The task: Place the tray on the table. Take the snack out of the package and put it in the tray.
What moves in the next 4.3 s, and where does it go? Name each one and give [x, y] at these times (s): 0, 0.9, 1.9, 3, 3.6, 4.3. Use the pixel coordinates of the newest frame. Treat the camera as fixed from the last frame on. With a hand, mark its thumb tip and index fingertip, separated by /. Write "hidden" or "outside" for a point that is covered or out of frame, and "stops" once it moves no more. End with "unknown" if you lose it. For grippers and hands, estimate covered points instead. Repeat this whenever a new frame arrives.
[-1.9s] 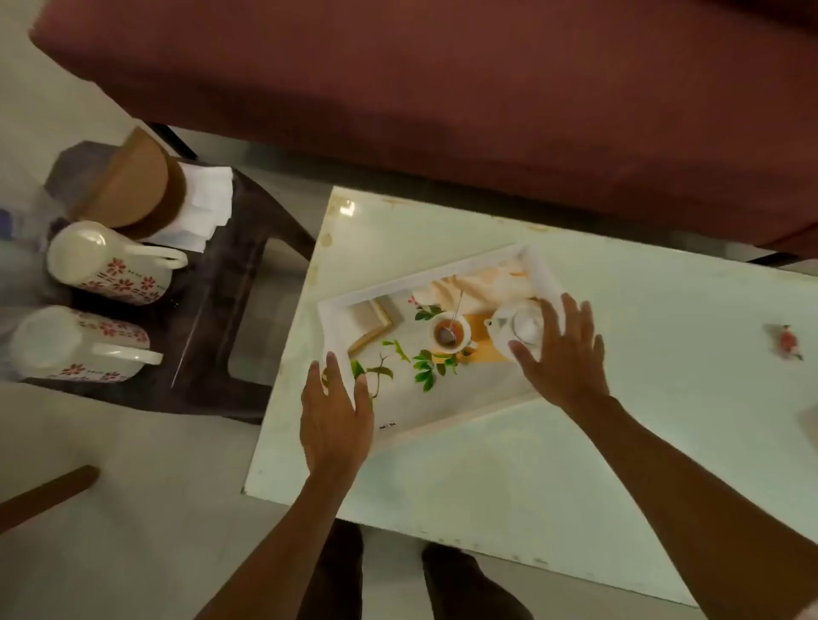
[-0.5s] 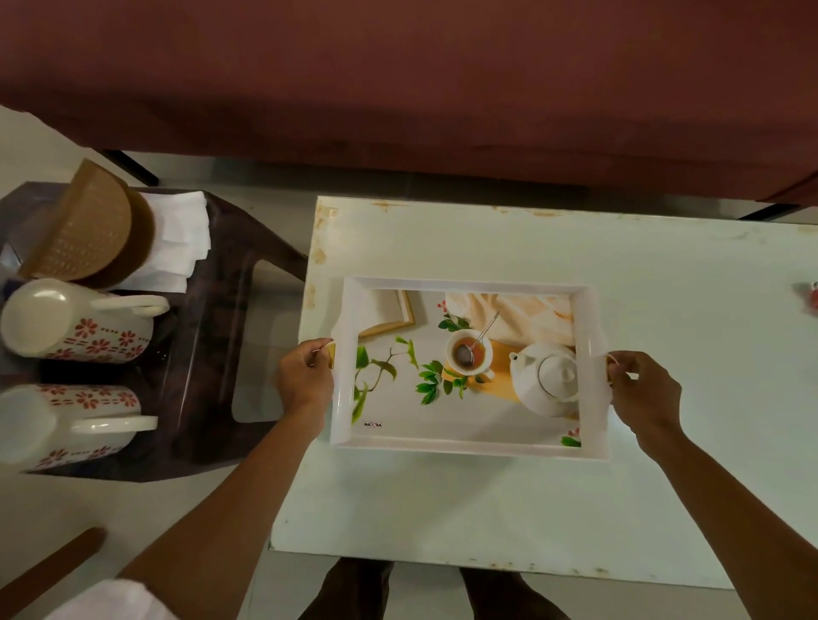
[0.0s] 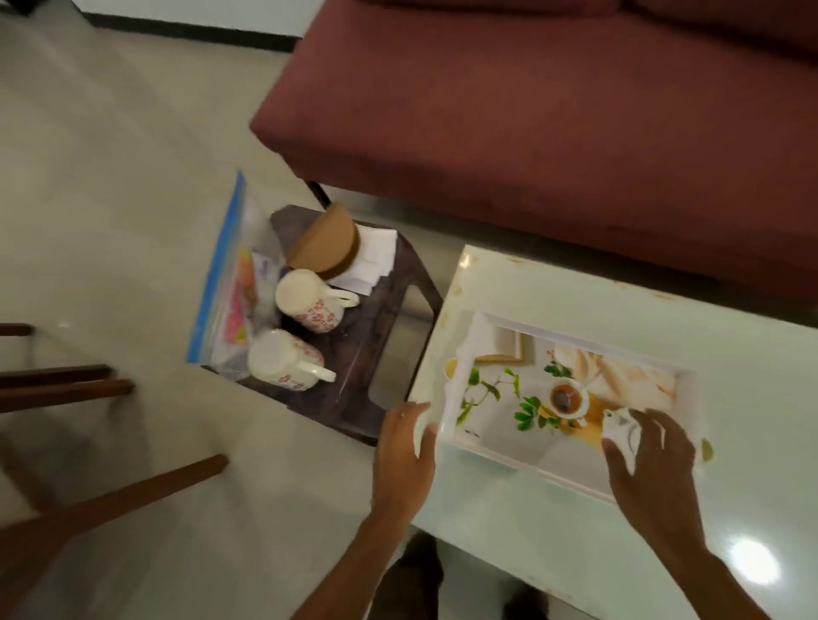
clear zip bag with blue seal: [236, 288] [267, 283] [274, 293] [596, 520] [555, 469] [514, 478]
pink snack packet: [236, 320] hidden [63, 305] hidden [581, 493] [520, 503]
orange Kurkure snack packet: hidden hidden hidden hidden [674, 502] [562, 460]
left hand: [432, 424]/[429, 406] [208, 285]/[189, 271] [40, 359]/[52, 357] [625, 481]/[653, 482] [481, 398]/[508, 407] [476, 424]/[505, 431]
right hand: [611, 453]/[637, 421] [204, 352]/[238, 279] outside [720, 551]/[681, 532] [808, 516]/[766, 493] [513, 509]/[547, 482]

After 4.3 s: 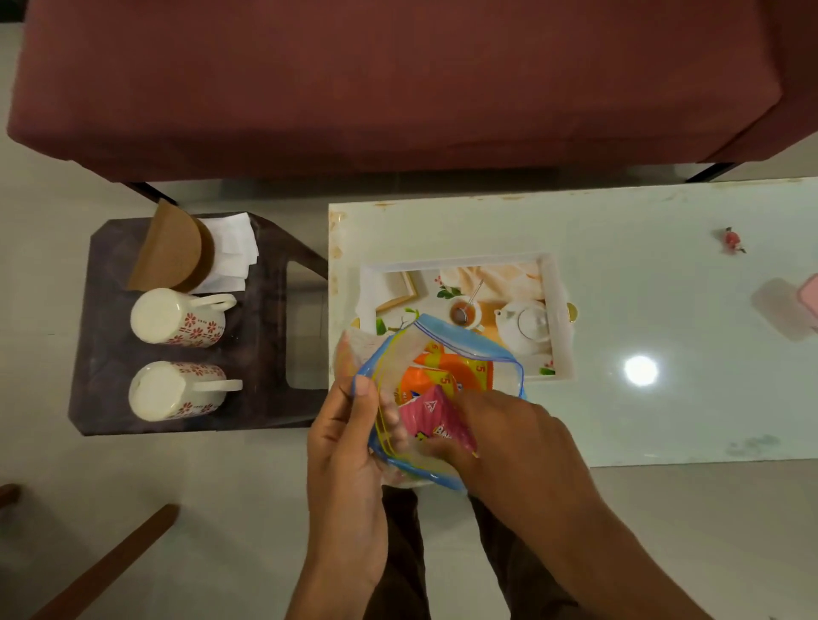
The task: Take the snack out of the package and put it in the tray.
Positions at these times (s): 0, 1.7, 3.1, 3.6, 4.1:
clear zip bag with blue seal: [435, 399] [434, 416] [425, 385] [426, 391] [426, 397]
pink snack packet: [432, 419] [552, 270] stops
orange Kurkure snack packet: [441, 373] [448, 392] [530, 334] [571, 342] [566, 350]
orange Kurkure snack packet: hidden [474, 385] hidden hidden [446, 383]
orange Kurkure snack packet: hidden [400, 410] [413, 379] [408, 385] [404, 391]
left hand: [361, 375]/[389, 370] [350, 393]/[371, 400] [360, 379]/[388, 391] unknown
right hand: [422, 429]/[445, 394] [564, 250]/[576, 250] [553, 344]/[569, 336] [596, 328]/[601, 326] [606, 336]/[625, 329]

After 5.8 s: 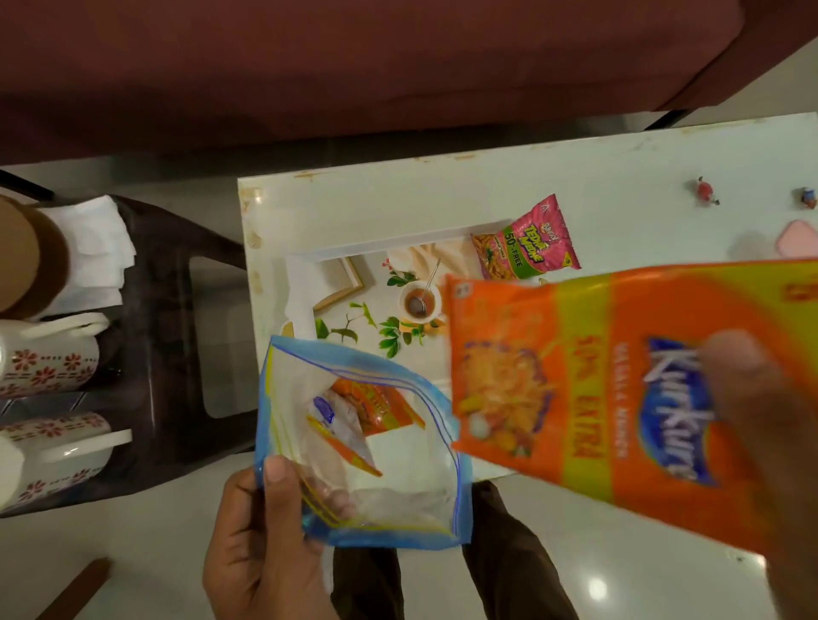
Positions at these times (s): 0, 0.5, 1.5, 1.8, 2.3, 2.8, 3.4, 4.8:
clear zip bag with blue seal: [364, 447] [376, 463] [393, 439] [419, 450] [367, 460] [365, 471] [357, 439] [417, 447]
orange Kurkure snack packet: [484, 377] [526, 336] [516, 336] stops
orange Kurkure snack packet: [377, 405] [395, 419] [383, 399] [415, 381] [381, 449] [510, 223] [492, 244] [502, 255]
orange Kurkure snack packet: [343, 432] [356, 441] [372, 456] [365, 454] [355, 450] [346, 447] [343, 413] [388, 425]
left hand: [274, 455]/[307, 465] [280, 465]/[317, 487] [339, 456]/[364, 470] [394, 457]/[412, 505] [320, 465]/[334, 468] [293, 451]/[316, 479] [292, 451]/[323, 436] [367, 460]/[402, 491]

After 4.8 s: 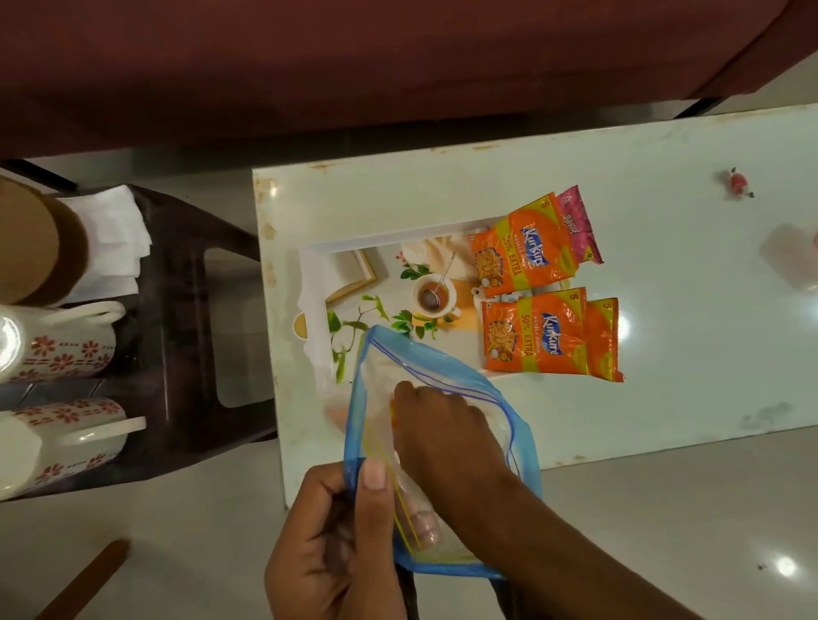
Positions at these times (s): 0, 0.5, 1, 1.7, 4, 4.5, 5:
clear zip bag with blue seal: [428, 447] [379, 434] [376, 470] [382, 472] [745, 412] outside outside
orange Kurkure snack packet: [399, 422] [384, 441] [572, 353] [507, 335] [501, 342] stops
left hand: [375, 459]/[411, 493] [365, 446]/[377, 460] [317, 448]/[333, 473] [315, 463]/[327, 480] [754, 417]/[750, 375] outside outside
right hand: [403, 420]/[402, 397] [360, 453]/[385, 410] [622, 319]/[631, 307] [526, 305]/[534, 299] [737, 501]/[709, 449] outside outside

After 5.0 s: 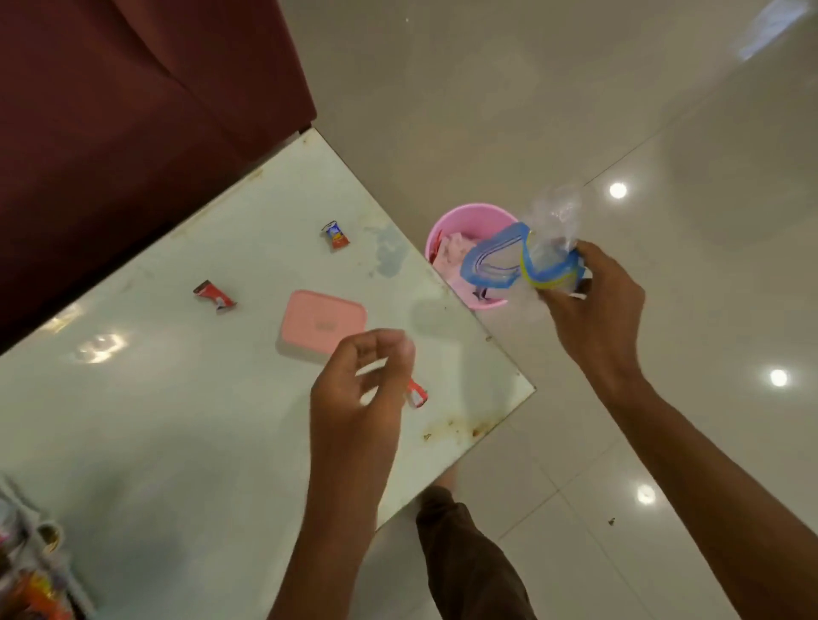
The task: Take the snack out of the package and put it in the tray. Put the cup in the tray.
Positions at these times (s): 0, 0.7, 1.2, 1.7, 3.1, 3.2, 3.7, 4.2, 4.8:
clear zip bag with blue seal: [530, 256] [465, 253] hidden hidden hidden hidden hidden hidden hidden
right hand: [535, 284]/[554, 251] [452, 274]/[472, 264] [279, 452]/[289, 396] outside outside outside outside outside outside

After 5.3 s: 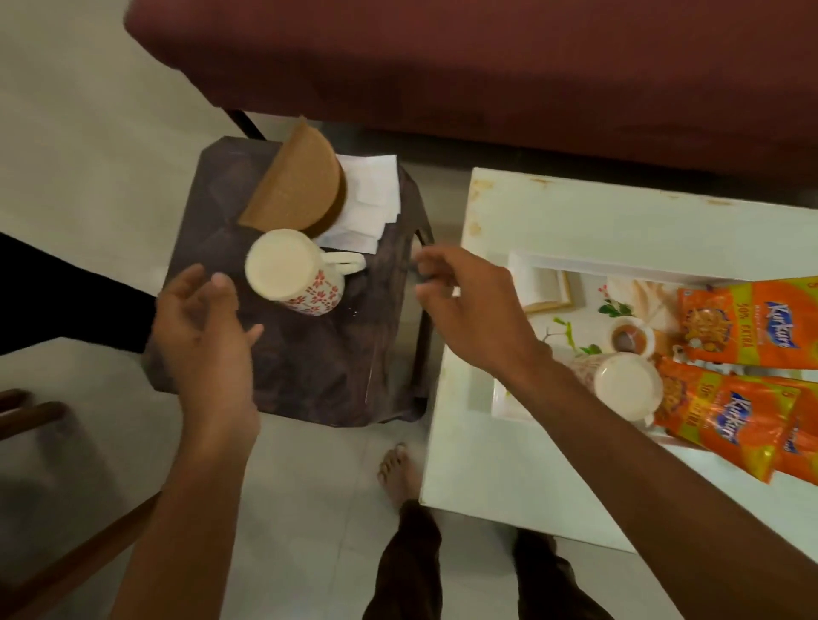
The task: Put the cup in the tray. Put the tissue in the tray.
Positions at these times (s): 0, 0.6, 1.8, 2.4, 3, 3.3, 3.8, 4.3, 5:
white mug with red flowers: [295, 271] [318, 290] [597, 309] [625, 317] stops
brown semicircular napkin holder: [298, 183] [298, 183] [298, 183] [298, 183] [316, 171] [318, 174] [401, 252] [553, 335] [538, 331]
left hand: [214, 277]/[202, 265] [278, 276]/[281, 280] [602, 302]/[588, 311] [416, 331]/[416, 325] [333, 210]/[307, 157] [327, 215]/[313, 161] [404, 264]/[380, 218] [528, 303]/[549, 305] [520, 303]/[538, 308]
right hand: [421, 281]/[417, 254] [361, 274]/[356, 266] [651, 301]/[640, 285] [611, 284]/[612, 253] [366, 244]/[391, 225] [355, 243]/[381, 225] [475, 225]/[423, 217] [617, 324]/[598, 305] [576, 318]/[551, 314]

